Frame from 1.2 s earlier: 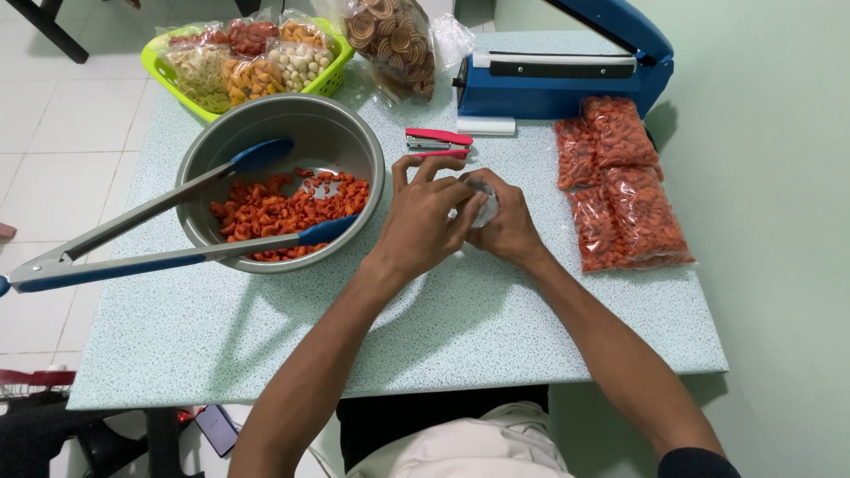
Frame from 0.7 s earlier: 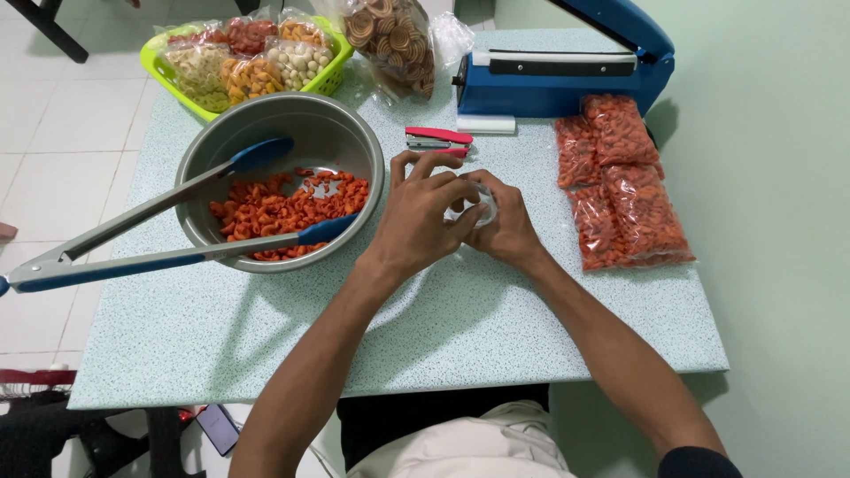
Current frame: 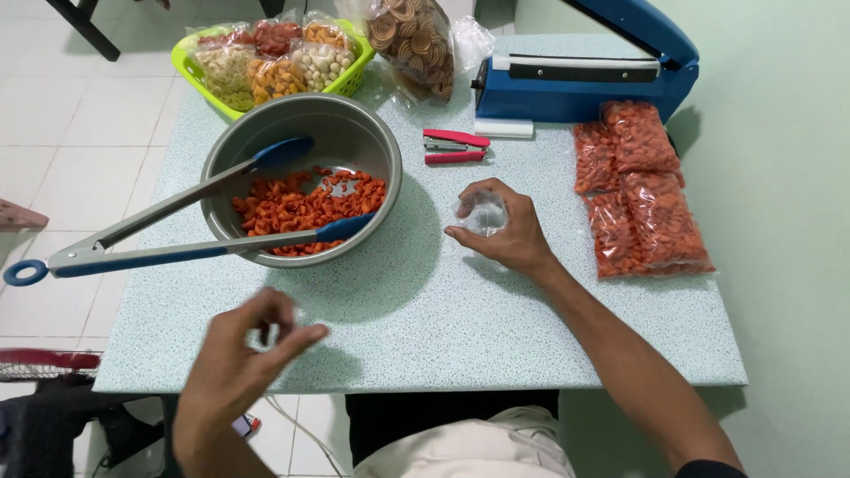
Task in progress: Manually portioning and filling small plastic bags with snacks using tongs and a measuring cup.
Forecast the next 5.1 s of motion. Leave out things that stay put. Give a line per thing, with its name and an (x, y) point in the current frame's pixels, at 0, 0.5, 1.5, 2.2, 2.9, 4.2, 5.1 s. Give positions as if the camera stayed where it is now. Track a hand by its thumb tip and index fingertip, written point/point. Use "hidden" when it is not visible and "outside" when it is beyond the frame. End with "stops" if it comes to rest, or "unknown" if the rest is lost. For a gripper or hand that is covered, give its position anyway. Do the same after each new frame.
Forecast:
blue and grey tongs: (199, 223) (190, 234) (173, 144) (158, 154) (139, 157) (190, 140) (251, 120)
small clear plastic bag: (483, 215) (470, 227) (463, 228) (462, 232) stops
left hand: (321, 335)/(295, 337) (255, 248)/(193, 184) (268, 181)/(208, 153) (262, 192)/(184, 160) (244, 176)/(156, 129) (278, 170)/(221, 132) (326, 173)/(248, 98)
right hand: (448, 233)/(461, 199) (438, 246)/(449, 211) (435, 255)/(442, 215) (434, 260)/(440, 219) stops

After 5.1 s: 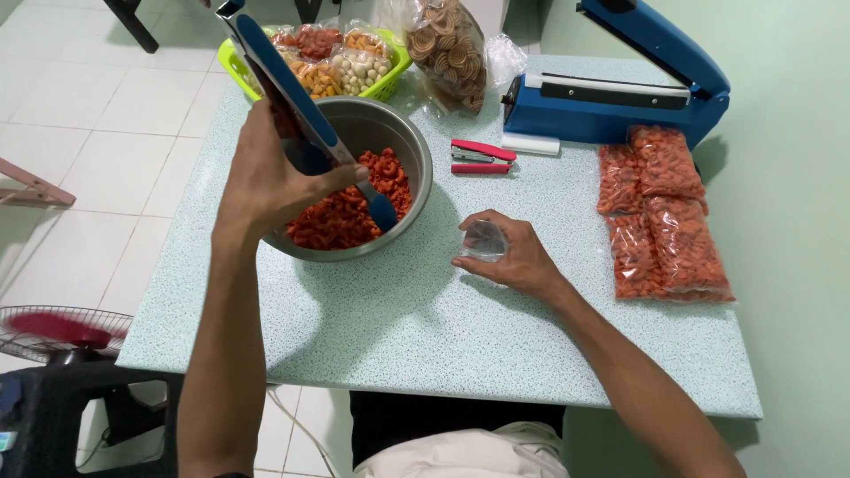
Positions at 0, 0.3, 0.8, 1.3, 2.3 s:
blue and grey tongs: (303, 117) (301, 121) (189, 95) (268, 126) (210, 128)
small clear plastic bag: (483, 242) (484, 242) (485, 239) (465, 206) (444, 231)
left hand: (368, 172)/(301, 96) (376, 198)/(289, 120) (311, 146)/(251, 104) (351, 201)/(311, 127) (320, 149)/(282, 138)
right hand: (457, 267)/(462, 230) (459, 265)/(463, 233) (461, 264)/(465, 227) (428, 227)/(440, 189) (411, 251)/(426, 223)

